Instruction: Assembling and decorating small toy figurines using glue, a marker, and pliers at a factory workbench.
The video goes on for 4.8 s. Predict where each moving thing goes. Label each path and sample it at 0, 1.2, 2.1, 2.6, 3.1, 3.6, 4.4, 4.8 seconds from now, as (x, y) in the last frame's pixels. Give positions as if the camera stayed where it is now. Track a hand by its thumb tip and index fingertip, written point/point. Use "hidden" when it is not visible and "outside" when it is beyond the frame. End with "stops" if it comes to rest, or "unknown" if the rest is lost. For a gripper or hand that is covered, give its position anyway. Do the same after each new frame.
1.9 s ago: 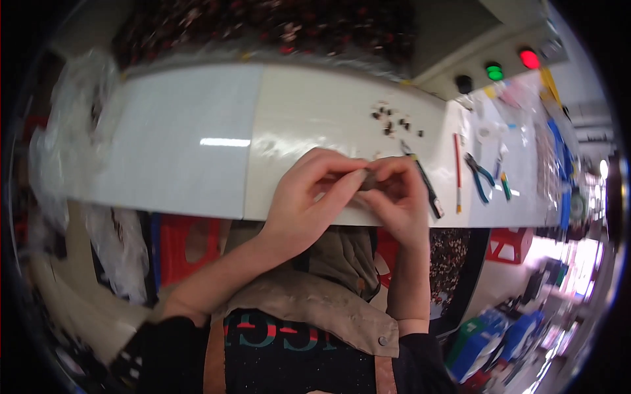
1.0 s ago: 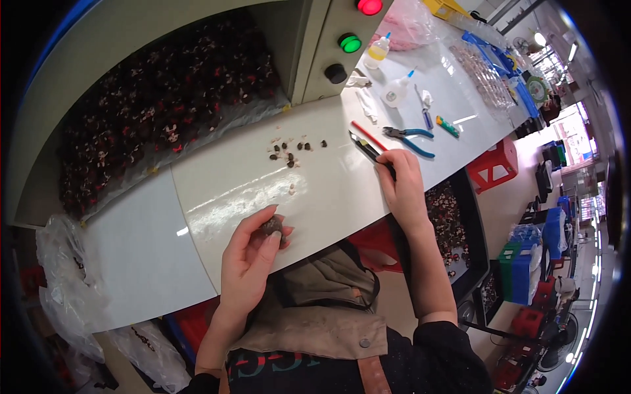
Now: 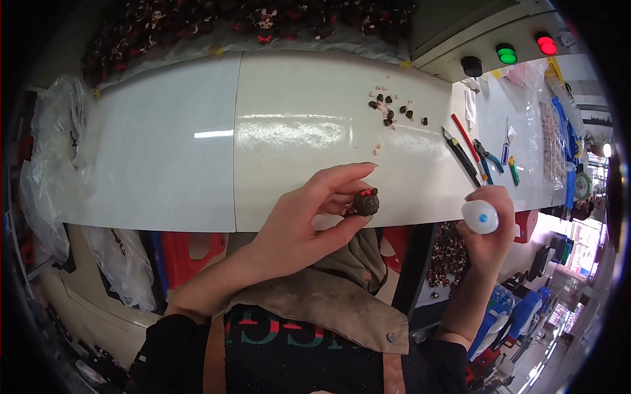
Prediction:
white glue bottle with blue tip: (480, 217) (438, 216) (440, 218) (441, 221) (471, 231) (455, 228) (438, 223) (442, 227)
right hand: (456, 221)/(479, 196) (420, 240)/(446, 203) (425, 243)/(451, 205) (425, 244)/(452, 208) (446, 259)/(466, 212) (428, 251)/(454, 214) (418, 245)/(443, 211) (425, 244)/(450, 215)

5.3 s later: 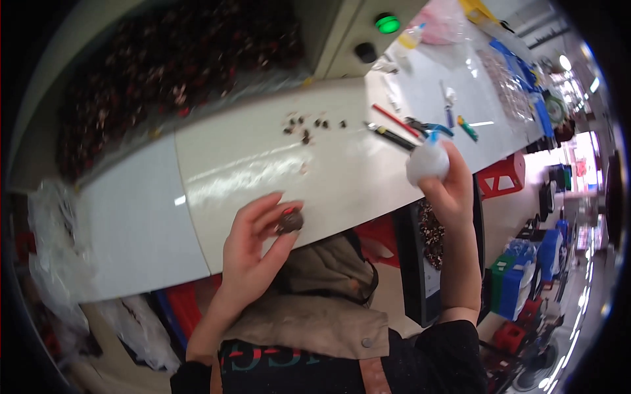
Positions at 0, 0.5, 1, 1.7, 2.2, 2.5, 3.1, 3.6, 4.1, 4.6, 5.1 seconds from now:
brown doll figurine with red bow: (289, 221) (286, 196) (289, 194) (278, 188) (274, 190) (294, 198) (292, 197) (299, 206) (290, 201) stops
white glue bottle with blue tip: (428, 163) (431, 85) stops
left hand: (294, 239)/(281, 196) (284, 207)/(284, 177) (284, 206)/(285, 178) (265, 193)/(262, 173) (270, 197)/(266, 175) (280, 201)/(275, 181) (279, 201)/(275, 177) (290, 210)/(282, 183) (274, 204)/(267, 180) stops
right hand: (417, 178)/(421, 146) (424, 82)/(440, 78) (315, 188)/(308, 179) (301, 187)/(302, 181) unknown

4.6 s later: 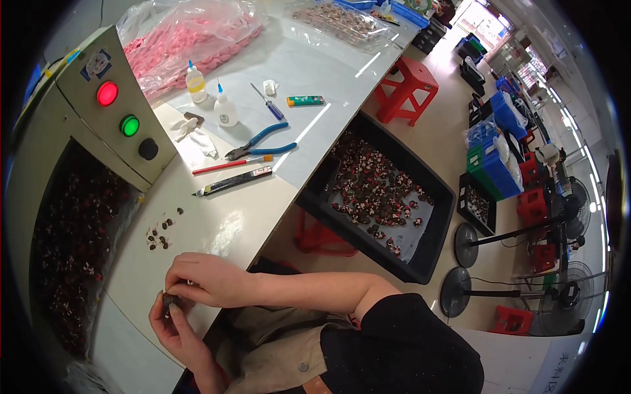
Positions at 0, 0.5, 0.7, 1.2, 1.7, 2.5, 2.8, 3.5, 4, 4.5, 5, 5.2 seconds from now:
brown doll figurine with red bow: (172, 301) (172, 302) (170, 303) (169, 306) (173, 304) (184, 292) (198, 277) (220, 235) (192, 280) (232, 273) hidden hidden
right hand: (178, 292)/(179, 287) (178, 294)/(177, 288) (178, 294)/(176, 288) (178, 298)/(178, 291) (181, 298)/(182, 290) (192, 278)/(188, 275) (208, 262)/(202, 260) (235, 249)/(214, 217) (208, 292)/(188, 263) (241, 284)/(226, 260) (388, 194)/(391, 187) (353, 202)/(352, 199)

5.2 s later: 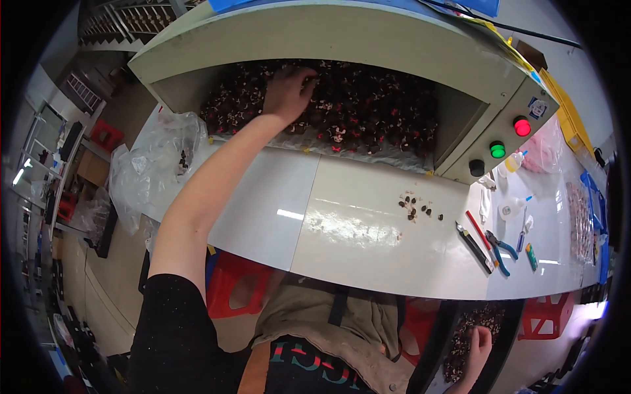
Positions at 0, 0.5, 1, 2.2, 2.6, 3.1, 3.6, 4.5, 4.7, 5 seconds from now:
brown doll figurine with red bow: hidden hidden hidden (371, 260) (366, 264) (371, 259) (377, 246) (370, 250) stops
black utility knife: (475, 248) (475, 248) (475, 248) (475, 248) (475, 248) (475, 248) (475, 248) (486, 282) (477, 303) (478, 293)
left hand: (313, 82)/(312, 75) (289, 73)/(289, 58) (266, 66)/(270, 53) (366, 251)/(373, 238) (365, 265)/(377, 247) (360, 250)/(370, 237) (369, 249)/(378, 226) (360, 248)/(376, 231) (357, 250)/(374, 233) (361, 253)/(377, 235)
right hand: (475, 333)/(476, 330) (433, 256)/(436, 255) (428, 258)/(432, 256) (370, 277)/(384, 248) (365, 275)/(385, 254) (362, 278)/(384, 258) (367, 269)/(390, 252) (490, 275)/(494, 259) (478, 293)/(479, 280) (479, 315)/(475, 263)

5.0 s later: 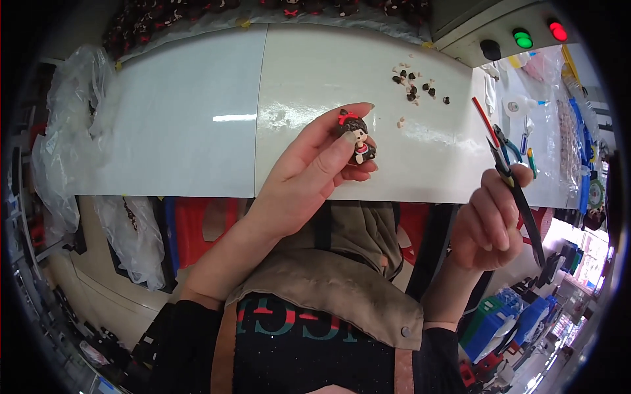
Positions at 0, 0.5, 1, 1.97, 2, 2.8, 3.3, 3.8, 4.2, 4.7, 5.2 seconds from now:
brown doll figurine with red bow: (356, 137) (365, 146) (370, 148) (364, 148) (364, 146) (367, 145) (375, 150) (369, 145) stops
black utility knife: (521, 202) (481, 217) (457, 211) (452, 196) (451, 192) (452, 210) (451, 218) (444, 213) (443, 198) (448, 208) (445, 213)
left hand: (346, 137)/(361, 110) (354, 143)/(372, 118) (361, 143)/(376, 125) (358, 150)/(368, 119) (358, 149)/(367, 118) (359, 149)/(368, 115) (368, 156)/(374, 120) (371, 157)/(371, 122) (365, 154)/(361, 114) stops
right hand: (528, 236)/(520, 159) (520, 219)/(465, 225) (445, 195)/(424, 207) (450, 159)/(430, 198) (454, 156)/(432, 196) (432, 187)/(422, 201) (426, 198)/(421, 204) (442, 175)/(419, 205) (454, 161)/(429, 192) (446, 169)/(424, 191) (425, 177)/(416, 189)

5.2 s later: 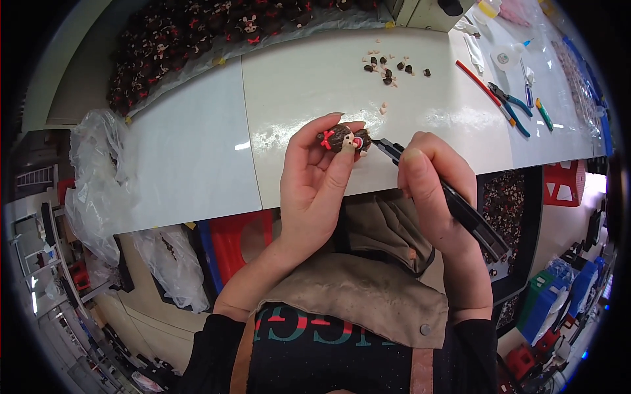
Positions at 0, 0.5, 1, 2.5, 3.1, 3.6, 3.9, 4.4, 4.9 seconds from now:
brown doll figurine with red bow: (346, 140) (349, 142) (352, 145) (330, 147) (347, 146) (342, 151) (352, 130) (338, 132) (344, 129)
white glue bottle with blue tip: (508, 56) (508, 56) (508, 56) (508, 56) (508, 56) (508, 56) (508, 56) (508, 56) (526, 120)
black utility knife: (446, 192) (444, 184) (447, 186) (451, 154) (471, 91) (465, 99) stops
left hand: (345, 152)/(334, 116) (354, 157)/(336, 125) (357, 161)/(338, 129) (331, 154)/(322, 119) (343, 147)/(336, 109) (340, 152)/(332, 118) (344, 130)/(340, 96) (326, 131)/(330, 97) (325, 122)/(344, 101)
right hand: (401, 159)/(402, 174) (420, 138)/(413, 175) (435, 137)/(422, 176) (435, 131)/(445, 125) (505, 110)/(502, 91) unknown

